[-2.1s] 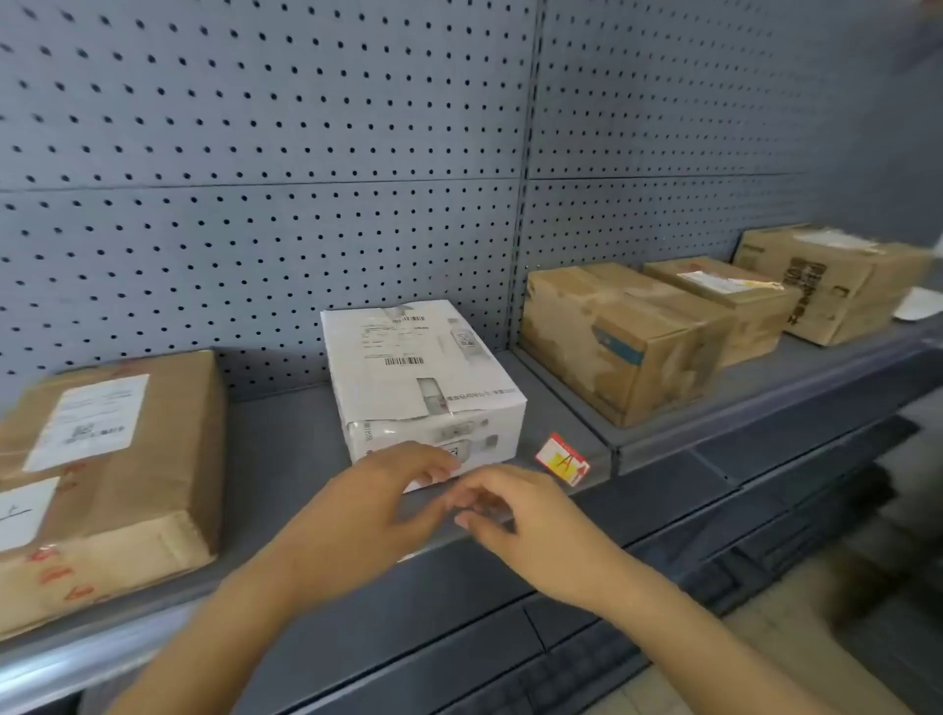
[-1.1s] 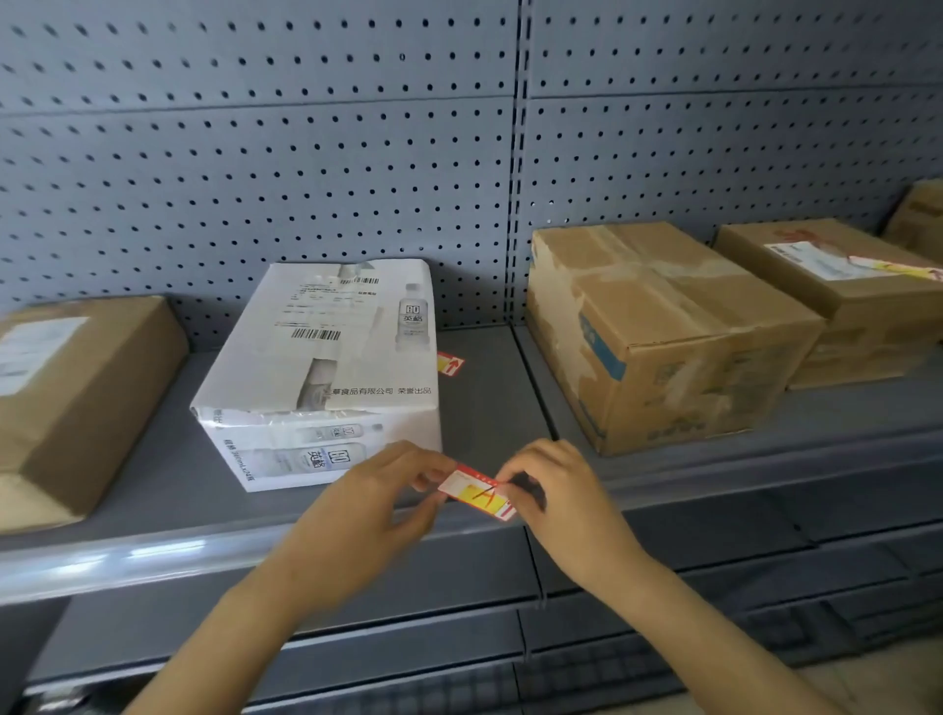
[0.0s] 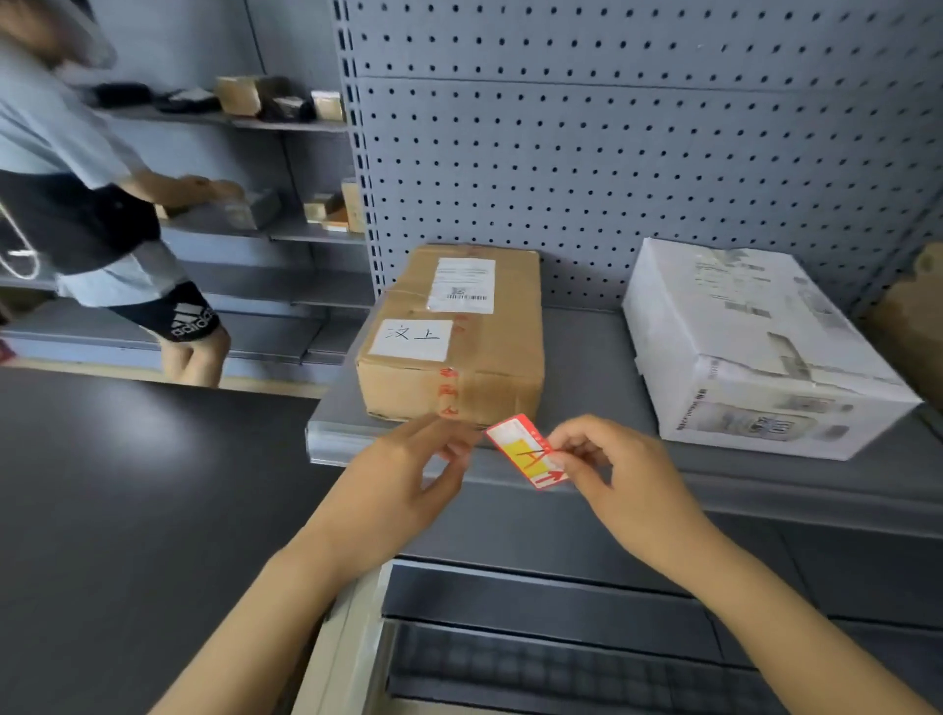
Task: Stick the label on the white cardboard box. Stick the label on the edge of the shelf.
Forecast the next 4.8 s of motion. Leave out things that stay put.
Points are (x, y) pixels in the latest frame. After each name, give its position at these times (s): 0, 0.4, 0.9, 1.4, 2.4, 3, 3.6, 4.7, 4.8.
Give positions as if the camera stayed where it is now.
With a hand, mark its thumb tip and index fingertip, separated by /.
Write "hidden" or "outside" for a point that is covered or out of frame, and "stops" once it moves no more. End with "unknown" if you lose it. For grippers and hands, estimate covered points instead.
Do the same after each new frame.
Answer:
red and yellow label marked A: (528, 451) (451, 433) (433, 430) (434, 449) (421, 445) stops
red and yellow label marked B: (827, 363) (827, 363) (827, 363) (827, 363) (827, 363) (827, 363) (827, 363) (867, 401) (863, 403)
left hand: (462, 461)/(484, 446) (412, 468)/(430, 454) (417, 492)/(431, 464) (411, 507)/(434, 459) (588, 471)/(606, 460) outside outside outside outside
right hand: (558, 462)/(547, 454) (480, 442)/(468, 434) (456, 436)/(448, 427) (448, 448)/(440, 443) (634, 478)/(615, 467) outside outside/(924, 407) (878, 406)/(861, 401) (876, 410)/(857, 402)

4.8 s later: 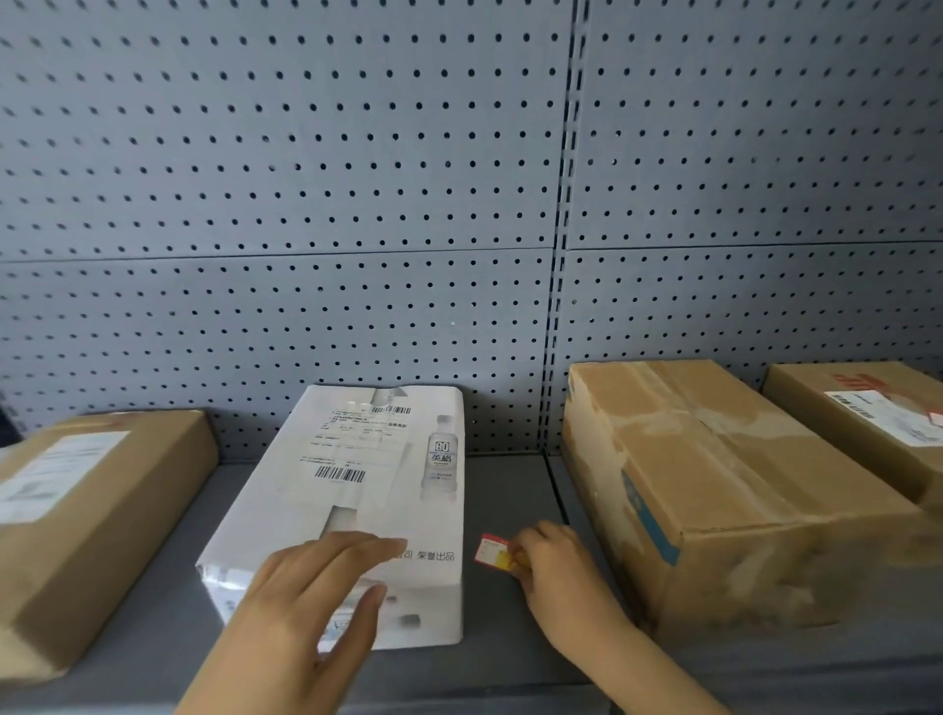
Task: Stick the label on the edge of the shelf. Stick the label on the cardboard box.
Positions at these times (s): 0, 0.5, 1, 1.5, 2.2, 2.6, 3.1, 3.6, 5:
red and yellow label marked B: (501, 554) (523, 579) (552, 665) (396, 671) outside (331, 708) stops
red and yellow label marked C: (937, 420) (937, 420) (937, 420) (937, 420) (937, 420) (937, 420) (937, 420) (937, 420) outside
left hand: (388, 585)/(412, 551) outside outside outside outside outside outside outside outside
right hand: (520, 558)/(510, 548) (513, 604)/(525, 562) (559, 672)/(539, 688) (391, 687)/(372, 681) outside outside outside outside outside

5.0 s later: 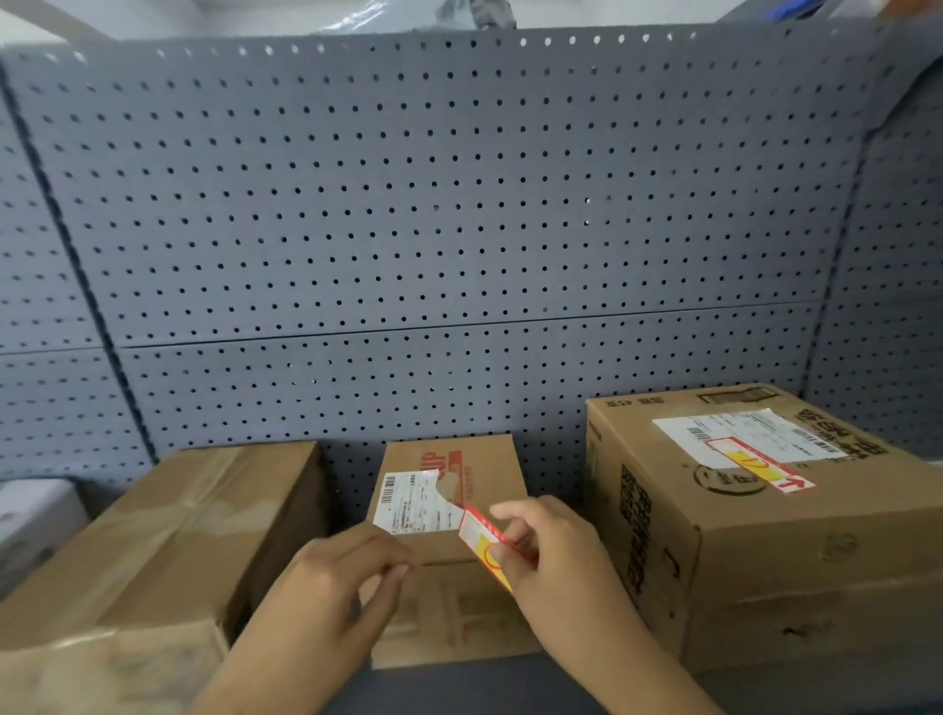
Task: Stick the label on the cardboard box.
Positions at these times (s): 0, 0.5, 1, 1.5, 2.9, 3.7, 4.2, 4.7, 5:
red and yellow label marked C: (492, 548) outside outside outside hidden hidden hidden hidden outside
red and yellow label marked D: (759, 463) (759, 463) (759, 463) (759, 463) (759, 463) (766, 470) (782, 475) (754, 518) (635, 669)
left hand: (407, 566)/(420, 573) outside outside outside outside/(819, 701) (708, 400)/(718, 388) (715, 409)/(727, 399) (645, 460)/(658, 441) (535, 592)/(548, 564)
right hand: (495, 537)/(480, 504) outside outside outside outside (745, 464)/(752, 453) (771, 476)/(750, 454) (749, 498)/(741, 490) (647, 651)/(645, 640)

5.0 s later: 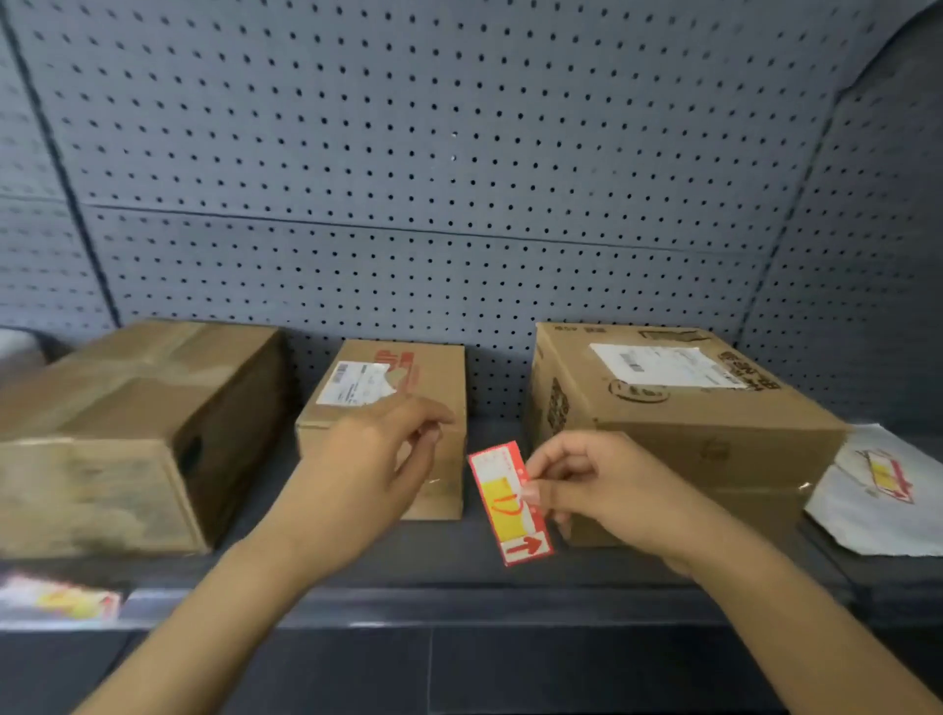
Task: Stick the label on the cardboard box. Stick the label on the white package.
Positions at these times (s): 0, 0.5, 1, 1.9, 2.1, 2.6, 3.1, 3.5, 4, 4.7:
red and yellow label marked D: (510, 503) (391, 580) (367, 568) (388, 612) (346, 598) stops
red and yellow label marked E: outside outside outside outside outside outside outside outside outside (732, 566)
left hand: (438, 436)/(455, 421) (283, 642)/(318, 623) (307, 659)/(337, 611) (340, 635)/(367, 609) (449, 654)/(457, 656) (893, 640)/(902, 643) outside outside outside (680, 567)/(684, 564)
right hand: (523, 492)/(524, 484) (406, 575)/(394, 568) (374, 569)/(360, 557) (396, 577)/(382, 566) (510, 610)/(495, 602) outside/(929, 650) outside outside outside (748, 563)/(737, 560)

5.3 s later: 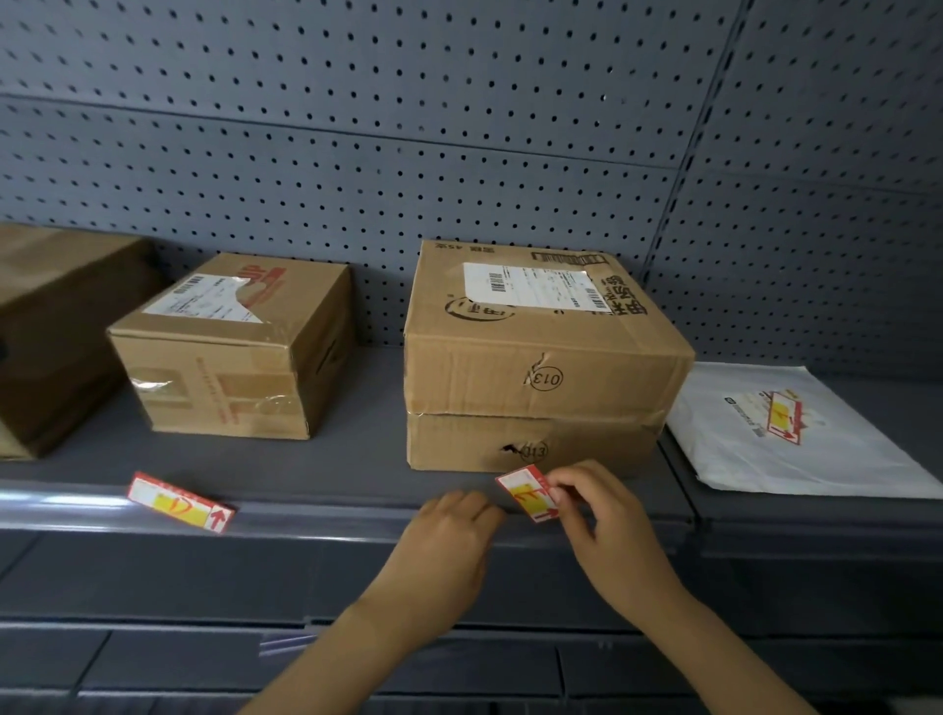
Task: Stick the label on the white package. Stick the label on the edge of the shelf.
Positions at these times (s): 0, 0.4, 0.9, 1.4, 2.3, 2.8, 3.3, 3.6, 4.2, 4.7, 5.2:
red and yellow label marked E: (530, 494) (526, 487) (518, 520) (488, 519) stops
red and yellow label marked F: (784, 416) (784, 416) (784, 416) (784, 416) (780, 416) (832, 420) (935, 518) (902, 506) (844, 532) (865, 534) (851, 546)
left hand: (470, 564)/(504, 529) (468, 577)/(512, 528) (477, 563)/(500, 533) (582, 540)/(598, 542) (782, 431)/(786, 433) (830, 450)/(819, 463) (673, 648)/(680, 584) (808, 625)/(820, 570) (835, 590)/(848, 557) (830, 552)/(864, 519) (774, 592)/(816, 568)
right hand: (553, 491)/(541, 485) (549, 485)/(538, 475) (540, 534)/(508, 496) (686, 565)/(667, 544) (770, 404)/(794, 406) (829, 410)/(832, 404) (939, 526)/(941, 504) (904, 507)/(903, 490) (854, 534)/(838, 510) (888, 557)/(886, 531) (878, 555)/(868, 537)

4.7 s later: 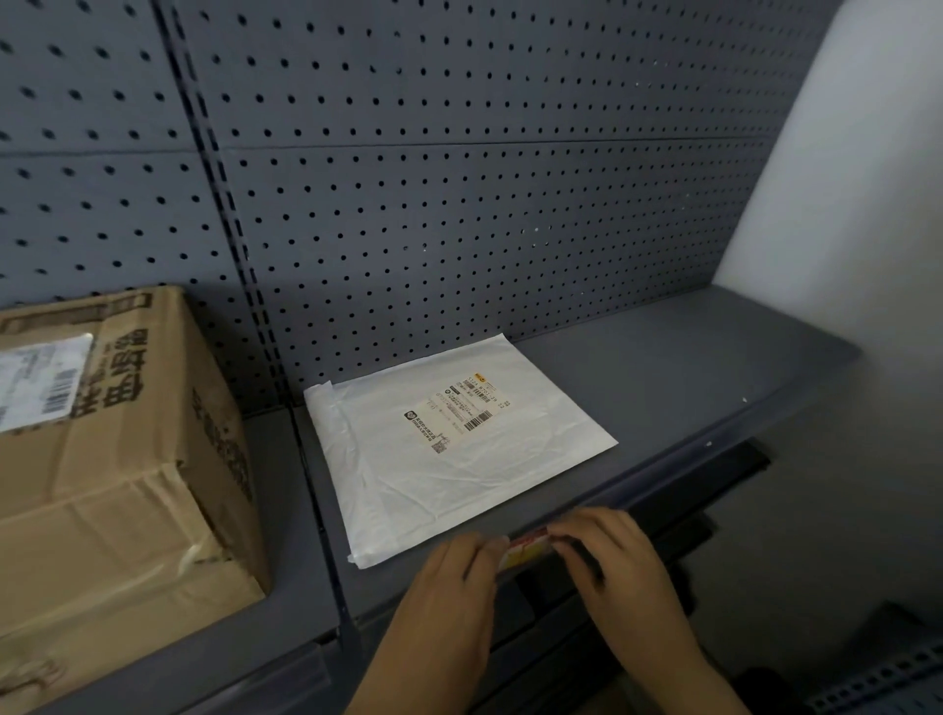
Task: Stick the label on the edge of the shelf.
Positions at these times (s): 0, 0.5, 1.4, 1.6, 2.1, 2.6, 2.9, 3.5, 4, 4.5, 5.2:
red and yellow label marked F: (525, 551) (524, 561) (468, 608) (468, 608) (468, 608) (468, 608) (468, 608) hidden hidden hidden hidden
left hand: (495, 591)/(514, 541) (471, 646)/(498, 603) outside outside outside outside outside unknown
right hand: (559, 554)/(551, 528) (552, 554)/(538, 540) outside outside outside outside outside outside outside outside outside

